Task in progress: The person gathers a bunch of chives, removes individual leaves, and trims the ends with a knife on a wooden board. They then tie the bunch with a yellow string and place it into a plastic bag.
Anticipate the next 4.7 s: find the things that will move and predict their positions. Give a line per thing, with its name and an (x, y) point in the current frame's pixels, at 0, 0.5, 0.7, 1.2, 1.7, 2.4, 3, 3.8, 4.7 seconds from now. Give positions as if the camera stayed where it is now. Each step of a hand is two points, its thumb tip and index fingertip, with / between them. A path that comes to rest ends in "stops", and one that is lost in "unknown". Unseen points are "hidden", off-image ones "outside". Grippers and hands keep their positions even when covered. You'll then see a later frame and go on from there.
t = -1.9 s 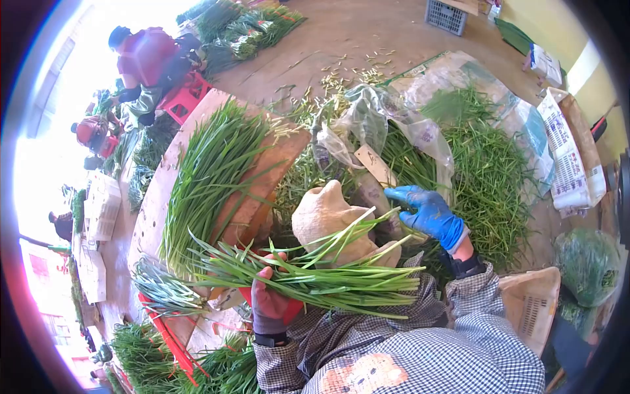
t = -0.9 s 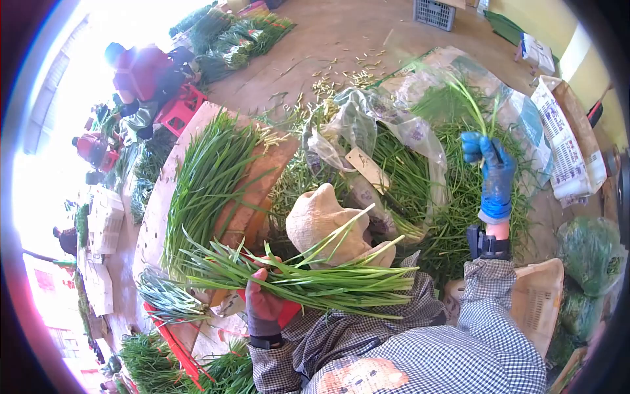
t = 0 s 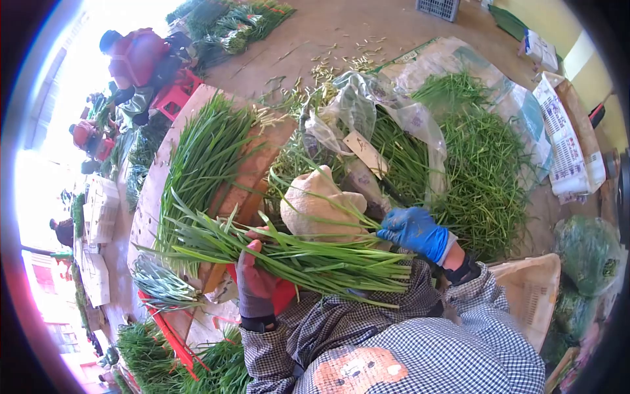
bunch of green chives: (295, 259) (298, 217) (301, 206) (306, 146) (368, 152) (213, 241) (215, 253) (212, 262) (220, 260)
left hand: (254, 244)/(259, 233) (257, 187)/(261, 169) (267, 166)/(272, 152) (302, 136)/(309, 128) (252, 223)/(247, 200) (264, 252)/(264, 240) (257, 277)/(266, 253) (259, 291)/(264, 267) (249, 287)/(260, 264)
right hand: (380, 236)/(382, 231) (381, 248)/(373, 227) (379, 266)/(375, 231) (373, 251)/(371, 227) (388, 215)/(385, 201) (261, 279)/(257, 238) (269, 267)/(260, 256) (247, 268)/(245, 261) (269, 284)/(267, 274)

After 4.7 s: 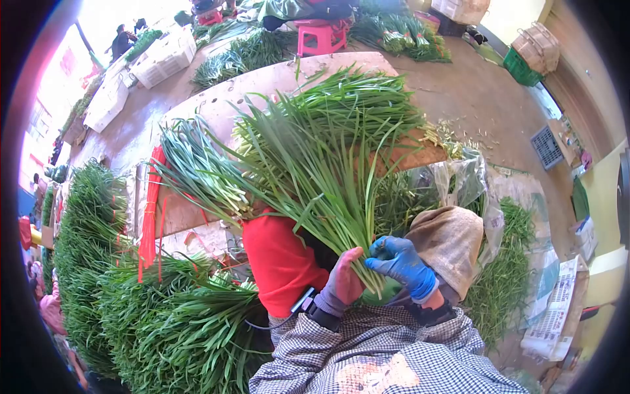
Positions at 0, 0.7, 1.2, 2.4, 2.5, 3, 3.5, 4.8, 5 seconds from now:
withered brown chive leaf: hidden hidden hidden hidden hidden hidden hidden (386, 223) (417, 229)
left hand: (353, 252)/(373, 239) (368, 251)/(372, 241) (369, 251)/(372, 239) (367, 244)/(369, 228) (370, 246)/(369, 229) (370, 252)/(370, 238) (366, 246)/(373, 229) (377, 255)/(373, 240) (377, 254)/(372, 238)
right hand: (367, 262)/(371, 252) (377, 251)/(380, 246) (383, 247)/(389, 247) (431, 246)/(434, 245) (410, 252)/(414, 249) (366, 242)/(368, 230) (420, 228)/(416, 222) (410, 198)/(409, 201) (458, 185)/(454, 188)

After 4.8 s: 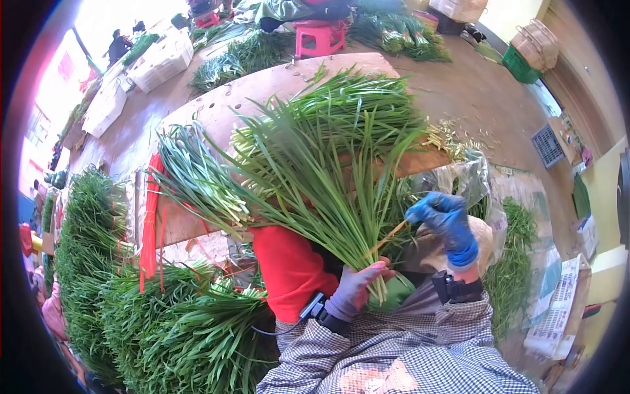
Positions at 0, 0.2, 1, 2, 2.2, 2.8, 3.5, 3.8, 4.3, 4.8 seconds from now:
bunch of green chives: (337, 209) (337, 207) (334, 214) (340, 206) (339, 205) (344, 217) (342, 218) (347, 220) stops
withered brown chive leaf: (392, 234) (423, 240) hidden hidden hidden hidden hidden hidden hidden hidden
left hand: (382, 265)/(377, 248) (382, 264)/(376, 247) (379, 270)/(384, 256) (360, 246)/(388, 236) (371, 250)/(387, 239) (381, 270)/(386, 245) (379, 282)/(381, 259) (379, 281)/(383, 264) stops
right hand: (416, 208)/(414, 211) (465, 195)/(460, 198) (386, 231)/(385, 228) (385, 297)/(391, 298) (403, 283)/(407, 278) (379, 279)/(375, 291) (368, 266)/(382, 264) (376, 261)/(384, 265) (403, 252)/(400, 254) (386, 248)/(387, 243)

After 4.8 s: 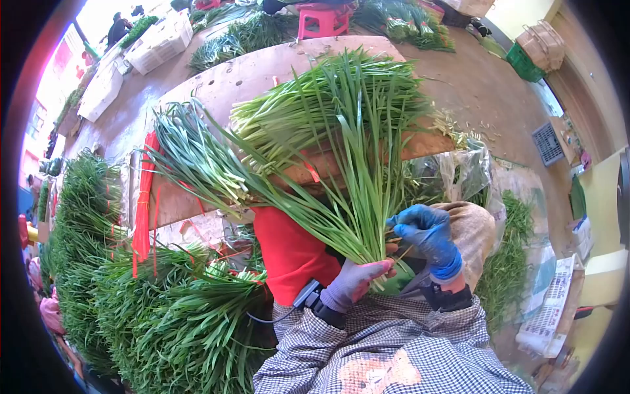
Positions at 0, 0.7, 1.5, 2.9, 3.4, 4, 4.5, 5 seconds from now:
bunch of green chives: (352, 202) (356, 201) (356, 204) (352, 208) (354, 210) (353, 214) (354, 214) (349, 218)
left hand: (389, 262)/(387, 244) (390, 264)/(390, 246) (382, 263)/(385, 247) (372, 277)/(370, 262) (372, 276)/(367, 254) (372, 276)/(369, 256) (377, 281)/(374, 263) (375, 282)/(370, 260)
right hand: (393, 229)/(393, 224) (441, 225)/(442, 224) (389, 250)/(389, 252) (356, 245)/(354, 231) (375, 235)/(371, 228) (466, 174)/(465, 165) (348, 273)/(353, 259) (382, 242)/(383, 238)

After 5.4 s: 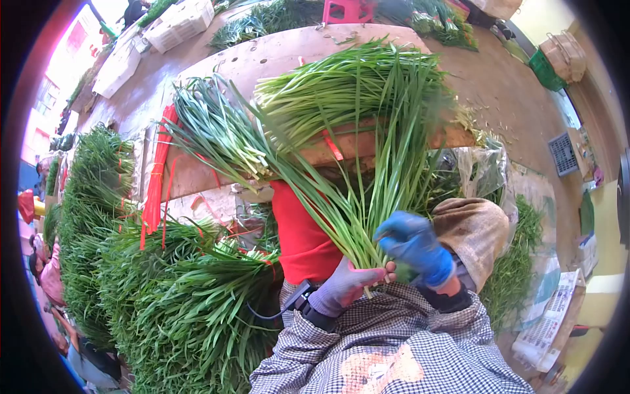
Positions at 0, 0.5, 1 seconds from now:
bunch of green chives: (366, 202) (371, 198) (372, 188)
left hand: (384, 270)/(386, 243) (379, 258)/(383, 241) (365, 282)/(366, 240)
right hand: (383, 241)/(379, 236) (415, 229)/(417, 222) (427, 231)/(427, 228)

